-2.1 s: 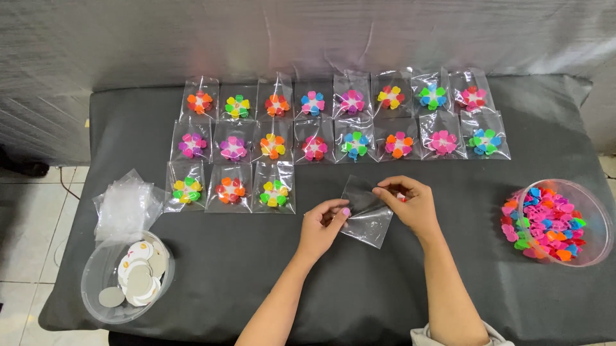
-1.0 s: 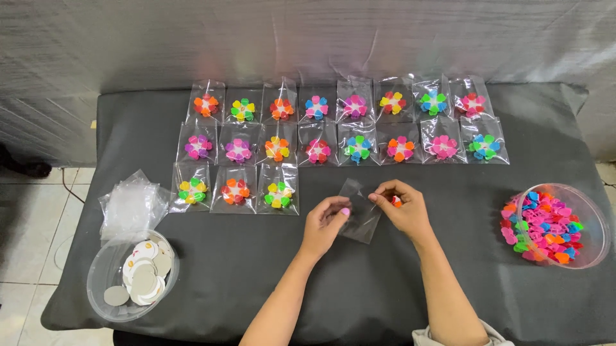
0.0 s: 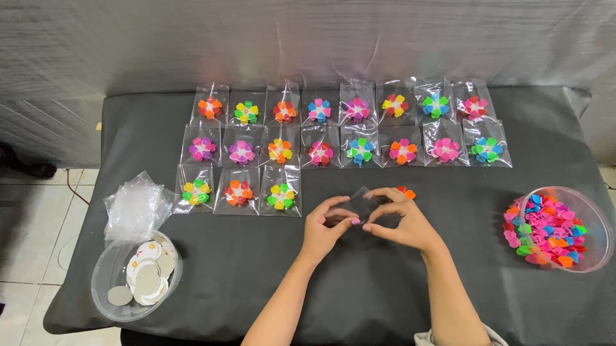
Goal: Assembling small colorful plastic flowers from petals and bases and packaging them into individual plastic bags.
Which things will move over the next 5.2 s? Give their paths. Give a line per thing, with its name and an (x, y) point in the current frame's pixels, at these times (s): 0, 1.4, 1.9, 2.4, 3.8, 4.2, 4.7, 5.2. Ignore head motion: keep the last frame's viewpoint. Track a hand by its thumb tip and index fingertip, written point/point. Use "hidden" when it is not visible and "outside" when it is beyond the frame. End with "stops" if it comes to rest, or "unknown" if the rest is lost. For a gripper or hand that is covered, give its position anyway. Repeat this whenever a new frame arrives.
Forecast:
clear plastic bag: (362, 211) (361, 208) (366, 210) (362, 209) (348, 204) (355, 226) (357, 230) (357, 234)
orange and red plastic flower: (402, 198) (393, 201) (389, 203) (366, 210) (347, 208) (356, 229) (358, 233) (357, 236)
left hand: (358, 219)/(350, 199) (355, 215)/(349, 204) (356, 216)/(351, 204) (357, 219)/(331, 185) (343, 210)/(328, 192) (358, 219)/(354, 209) (351, 219)/(351, 215) (350, 223)/(350, 216)
right hand: (366, 226)/(369, 227) (395, 208)/(406, 194) (392, 208)/(400, 194) (389, 197)/(380, 199) (360, 211)/(368, 187) (363, 225)/(359, 206) (367, 218)/(361, 211) (370, 221)/(361, 214)

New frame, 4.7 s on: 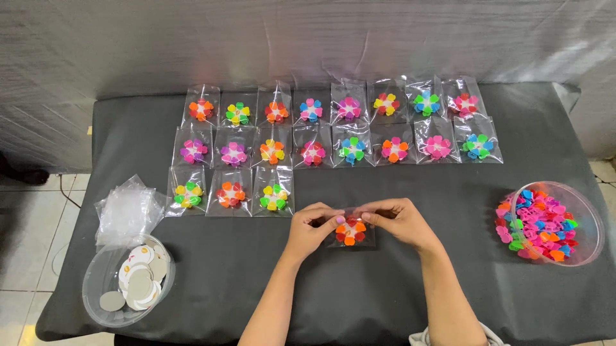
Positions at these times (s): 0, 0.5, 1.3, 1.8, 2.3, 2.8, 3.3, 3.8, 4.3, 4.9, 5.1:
clear plastic bag: (350, 229) (350, 232) (352, 227) (351, 226) (338, 207) (335, 207) (332, 204) (323, 196) (318, 193) stops
orange and red plastic flower: (350, 232) (350, 234) (353, 227) (352, 228) (339, 216) (336, 215) (333, 211) (324, 204) (319, 200) stops
left hand: (344, 217)/(344, 214) (343, 222)/(343, 214) (339, 217)/(341, 210) (335, 211)/(338, 207) (325, 204)/(314, 187) (306, 199)/(282, 187) (299, 198)/(275, 188) (278, 205)/(268, 194) (275, 208)/(270, 194) stops
right hand: (359, 217)/(354, 209) (362, 219)/(354, 213) (364, 213)/(355, 208) (365, 211)/(353, 200) (351, 202)/(355, 185) (347, 221)/(358, 184) (337, 226)/(337, 212) (327, 220)/(328, 207) (325, 218)/(323, 206) stops

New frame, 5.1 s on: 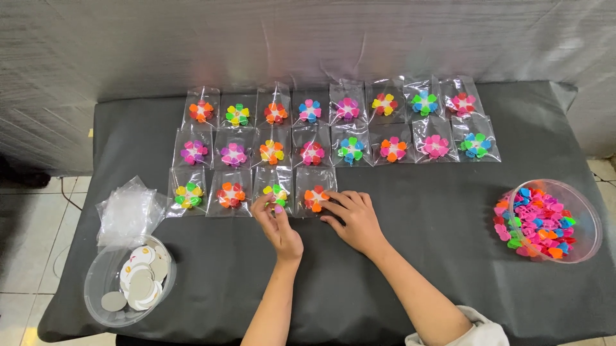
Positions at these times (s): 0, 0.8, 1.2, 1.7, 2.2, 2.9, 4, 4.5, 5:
white round base disc: hidden hidden (137, 275) (126, 279) (210, 258) (359, 221) (374, 243) (371, 239) (370, 238)
left hand: (276, 208)/(272, 195) (227, 226)/(239, 221) (153, 275)/(131, 261) (124, 271)/(117, 273) (108, 269)/(107, 274) (361, 233)/(348, 209) (379, 248)/(383, 241) (375, 246)/(379, 237) (375, 245)/(378, 236)
right hand: (323, 217)/(322, 203) (331, 212)/(329, 195) (341, 203)/(333, 192) (343, 202)/(334, 193) (344, 202)/(334, 195) (355, 192)/(346, 191) (587, 195)/(577, 181) (512, 204)/(531, 191) (530, 203)/(533, 194)

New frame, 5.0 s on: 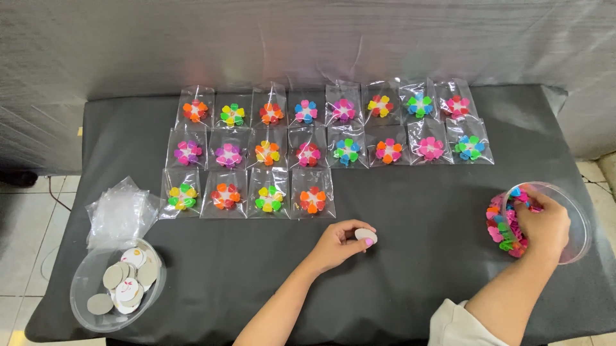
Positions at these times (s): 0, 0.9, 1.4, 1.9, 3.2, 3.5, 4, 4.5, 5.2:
blue plastic petal: hidden hidden (512, 198) (526, 194) (548, 207) (544, 197) (462, 168) (372, 207) (369, 226)
left hand: (370, 243)/(374, 234) (372, 243)/(374, 231) (371, 242)/(373, 230) (371, 243)/(373, 230) (371, 241)/(371, 228) (369, 241)/(372, 227) (364, 232)/(366, 212) (361, 226)/(362, 213) (365, 234)/(355, 211)
right hand: (521, 201)/(524, 193) (548, 216)/(550, 195) (510, 202)/(520, 201) (525, 198)/(531, 198) (545, 210)/(544, 201) (540, 197)/(543, 193) (461, 174)/(470, 166) (369, 211)/(370, 198) (369, 231)/(367, 219)

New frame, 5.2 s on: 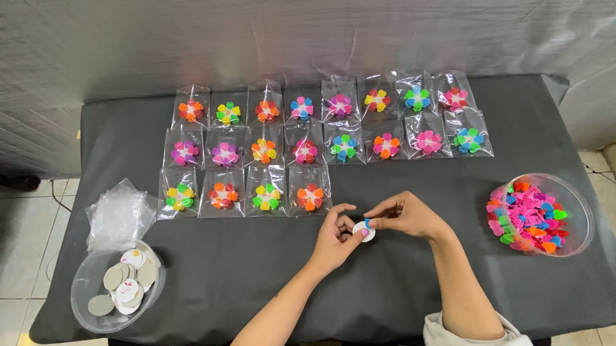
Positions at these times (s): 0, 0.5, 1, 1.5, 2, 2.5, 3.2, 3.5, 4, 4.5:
left hand: (364, 232)/(353, 209) (363, 226)/(354, 209) (362, 226)/(359, 211) (362, 227)/(359, 214) (361, 227)/(362, 217) (361, 228)/(361, 218) (359, 228)/(357, 216) stops
right hand: (368, 228)/(365, 217) (368, 226)/(362, 198) (557, 203)/(553, 175) (508, 203)/(526, 195) (519, 199)/(524, 195) (541, 207)/(522, 195) (528, 200)/(547, 191) (537, 194)/(545, 187) (554, 210)/(552, 193) (531, 202)/(520, 189)

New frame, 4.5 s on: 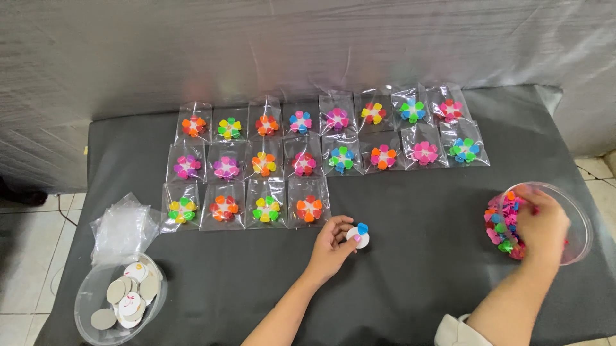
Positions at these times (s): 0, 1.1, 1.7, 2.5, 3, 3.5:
orange plastic petal: hidden hidden (513, 196) (406, 193) (374, 219) (376, 224)
left hand: (359, 238)/(355, 223) (362, 240)/(361, 231) (364, 240)/(356, 239) (362, 237)/(359, 219) stops
right hand: (531, 209)/(520, 196) (516, 199)/(510, 196) (521, 198)/(523, 200) (401, 201)/(405, 188) (373, 226)/(372, 209) (377, 231)/(377, 200)

